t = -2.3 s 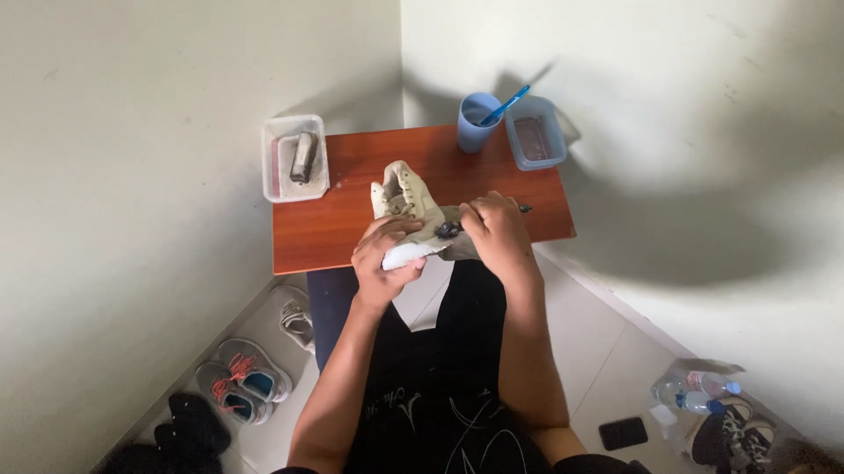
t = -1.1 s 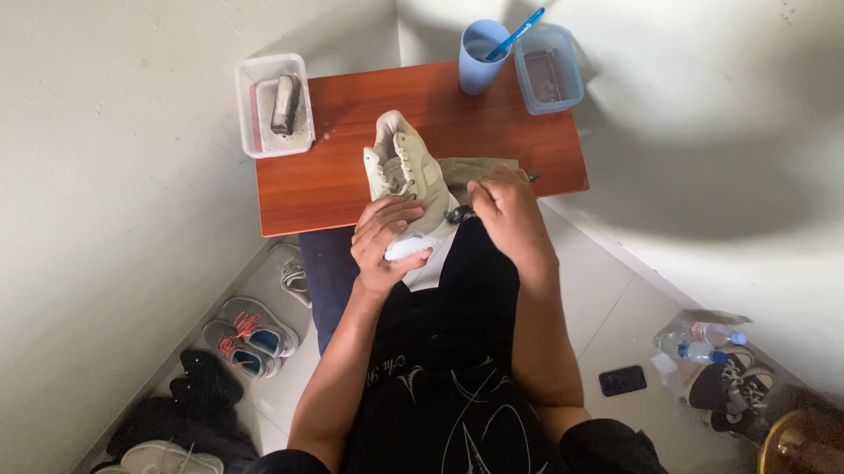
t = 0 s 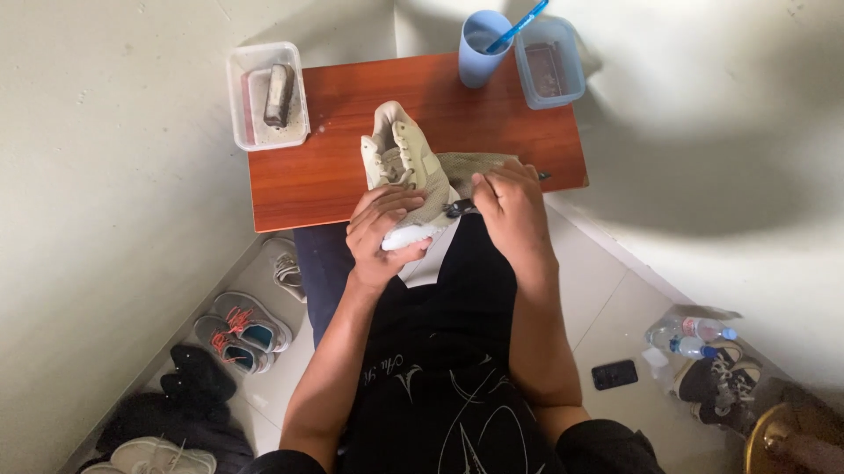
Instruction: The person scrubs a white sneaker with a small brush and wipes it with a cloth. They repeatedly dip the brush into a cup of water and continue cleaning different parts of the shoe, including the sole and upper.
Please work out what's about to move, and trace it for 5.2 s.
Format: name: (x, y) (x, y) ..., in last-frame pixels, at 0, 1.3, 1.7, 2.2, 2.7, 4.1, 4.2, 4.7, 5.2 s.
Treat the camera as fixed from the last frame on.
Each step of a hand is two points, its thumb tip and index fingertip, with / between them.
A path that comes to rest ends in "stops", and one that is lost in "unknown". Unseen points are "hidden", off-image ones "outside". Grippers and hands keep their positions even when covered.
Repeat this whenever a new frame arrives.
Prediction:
white sneaker: (405, 174) (425, 149) (427, 151) (410, 166) (403, 172) (383, 131) (388, 116) (402, 97) (394, 108)
small black brush: (496, 192) (530, 194) (535, 189) (504, 188) (503, 193) (492, 183) (492, 172) (498, 153) (511, 70)
left hand: (435, 236)/(409, 216) (498, 202)/(476, 178) (491, 208)/(474, 182) (454, 227)/(434, 207) (446, 235)/(424, 216) (395, 153)/(369, 138) (400, 155)/(375, 139) (420, 188)/(405, 166) (406, 201)/(398, 189)
right hand: (476, 172)/(487, 209) (503, 167)/(509, 208) (514, 162)/(516, 207) (490, 163)/(499, 206) (485, 167)/(490, 210) (500, 155)/(491, 180) (497, 153)/(501, 165) (496, 168)/(499, 154) (517, 94)/(514, 64)

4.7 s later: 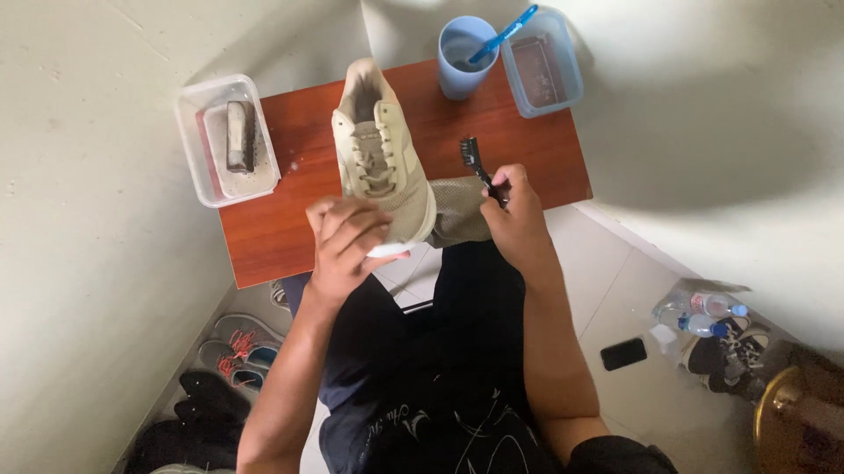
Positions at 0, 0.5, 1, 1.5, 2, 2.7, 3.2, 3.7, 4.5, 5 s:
white sneaker: (378, 158) (372, 148) (371, 146) (371, 146) (371, 146) (384, 136) (389, 128) (393, 126) (395, 125) (384, 136)
small black brush: (493, 188) (502, 100) (485, 59) (498, 61) stops
olive-grey cloth: (462, 211) (462, 211) (462, 211) (462, 211) (474, 200) (487, 196) (481, 193) (484, 185) (439, 241) (497, 213)
left hand: (409, 253)/(390, 232) (396, 247)/(387, 234) (452, 234)/(446, 218) (448, 250)/(454, 200) (374, 252)/(374, 212) (399, 230)/(392, 204) (409, 213)/(400, 195) (414, 205)/(409, 189) (416, 208)/(413, 191) (393, 249)/(359, 190)
right hand: (492, 205)/(495, 189) (510, 126)/(504, 95) (496, 75)/(487, 65) (445, 139)/(441, 100) (438, 250)/(430, 187) (482, 210)/(483, 183) (464, 198)/(461, 183) (483, 186)/(484, 177) (427, 248)/(421, 238) (508, 214)/(511, 193)

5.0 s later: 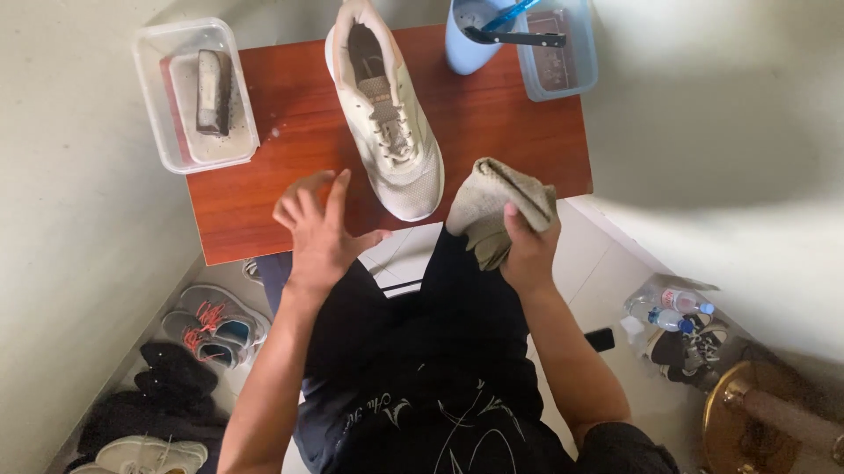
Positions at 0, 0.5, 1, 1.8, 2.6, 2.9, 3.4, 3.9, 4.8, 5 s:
white sneaker: (385, 113) (385, 113) (385, 113) (359, 108) (360, 108) (345, 113) (331, 116) (360, 109) (354, 120) (366, 116)
olive-grey cloth: (498, 208) (340, 245) (262, 219) (254, 197) (312, 151) (302, 182) (308, 228) (361, 268) (230, 209) (245, 181)
left hand: (381, 236)/(348, 171) (397, 281)/(329, 201) (272, 228)/(278, 192) (244, 210)/(229, 191) (315, 165)/(324, 141) (288, 205)/(323, 185) (311, 234)/(346, 228) (366, 274)/(378, 263) (212, 234)/(224, 196) (230, 184)/(240, 166)
right hand: (509, 210)/(515, 188) (369, 284)/(344, 218) (345, 128)/(358, 99) (395, 86)/(392, 66) (383, 80)/(380, 70) (369, 89)/(365, 87) (355, 96)/(352, 98) (382, 78)/(390, 82) (363, 99)/(366, 99) (383, 93)/(380, 84)

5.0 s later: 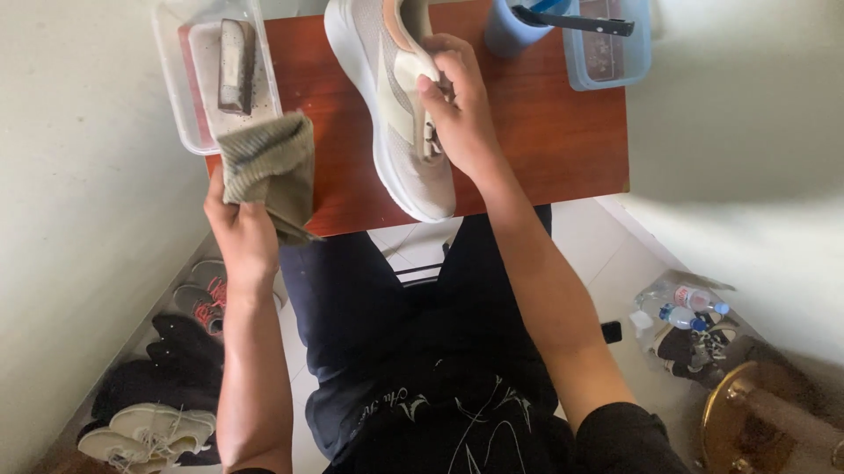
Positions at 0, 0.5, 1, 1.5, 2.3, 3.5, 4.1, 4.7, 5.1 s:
white sneaker: (400, 103) (399, 100) (401, 103) (405, 101) (383, 104) stops
small black brush: (572, 22) (572, 22) (572, 22) (572, 22) (572, 22) (572, 22) (572, 22) (574, 27) (572, 51)
olive-grey cloth: (270, 171) (370, 194) (404, 272) (352, 224) (332, 249) (578, 143) (570, 148) (573, 157) (573, 157)
left hand: (253, 172)/(263, 152) (345, 231)/(363, 193) (395, 283)/(427, 270) (355, 269)/(355, 218) (320, 282)/(310, 229) (565, 185)/(565, 147) (552, 208)/(562, 174) (529, 84)/(540, 30) (539, 88)/(537, 36)
right hand: (421, 80)/(415, 67) (423, 81)/(421, 77) (430, 81)/(427, 65) (431, 84)/(431, 74) (380, 102)/(386, 102) (581, 156)/(621, 137) (586, 141)/(609, 124) (565, 40)/(575, 10) (593, 75)/(595, 69)

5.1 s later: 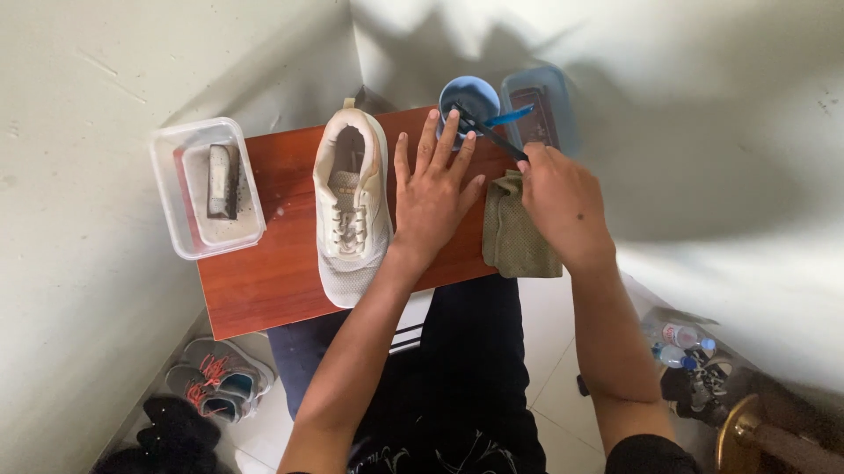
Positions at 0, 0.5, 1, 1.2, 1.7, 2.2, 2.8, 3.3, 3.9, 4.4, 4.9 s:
white sneaker: (352, 204) (352, 204) (356, 201) (345, 199) (406, 224) (405, 234) (411, 235) (405, 241) (413, 245) stops
small black brush: (505, 145) (504, 147) (493, 174) (465, 214) (453, 258) (461, 265) (462, 261) (457, 255) (442, 289) (473, 284) (485, 280)
left hand: (482, 175)/(473, 136) (385, 207)/(382, 199) (383, 301)/(373, 258) (380, 288)/(359, 258) (367, 306)/(355, 282) (362, 314)/(350, 309) (380, 319)/(372, 292) (382, 325)/(373, 290) (386, 334)/(392, 305) (393, 335)/(396, 306) (396, 338)/(404, 310)
right hand: (524, 163)/(528, 156) (521, 171)/(519, 158) (503, 207)/(501, 189) (475, 239)/(467, 228) (456, 276)/(452, 265) (459, 261)/(476, 268) (435, 269)/(485, 259) (420, 278)/(466, 262) (399, 310)/(438, 303) (428, 297)/(466, 295) (439, 293)/(472, 291)

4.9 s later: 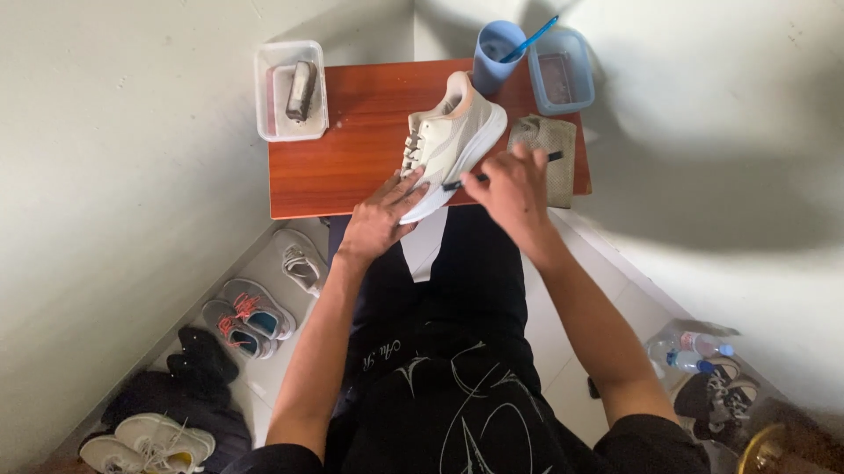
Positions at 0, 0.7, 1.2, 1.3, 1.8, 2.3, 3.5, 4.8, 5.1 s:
small black brush: (501, 171) (499, 176) (492, 196) (483, 203) (475, 220) (486, 210) (488, 208) (481, 226) (485, 223)
right hand: (462, 178)/(489, 180) (457, 179)/(488, 189) (456, 188)/(480, 205) (445, 197)/(468, 214) (440, 206)/(463, 232) (447, 202)/(468, 215) (452, 196)/(470, 205) (445, 210)/(460, 221) (448, 208)/(463, 218)

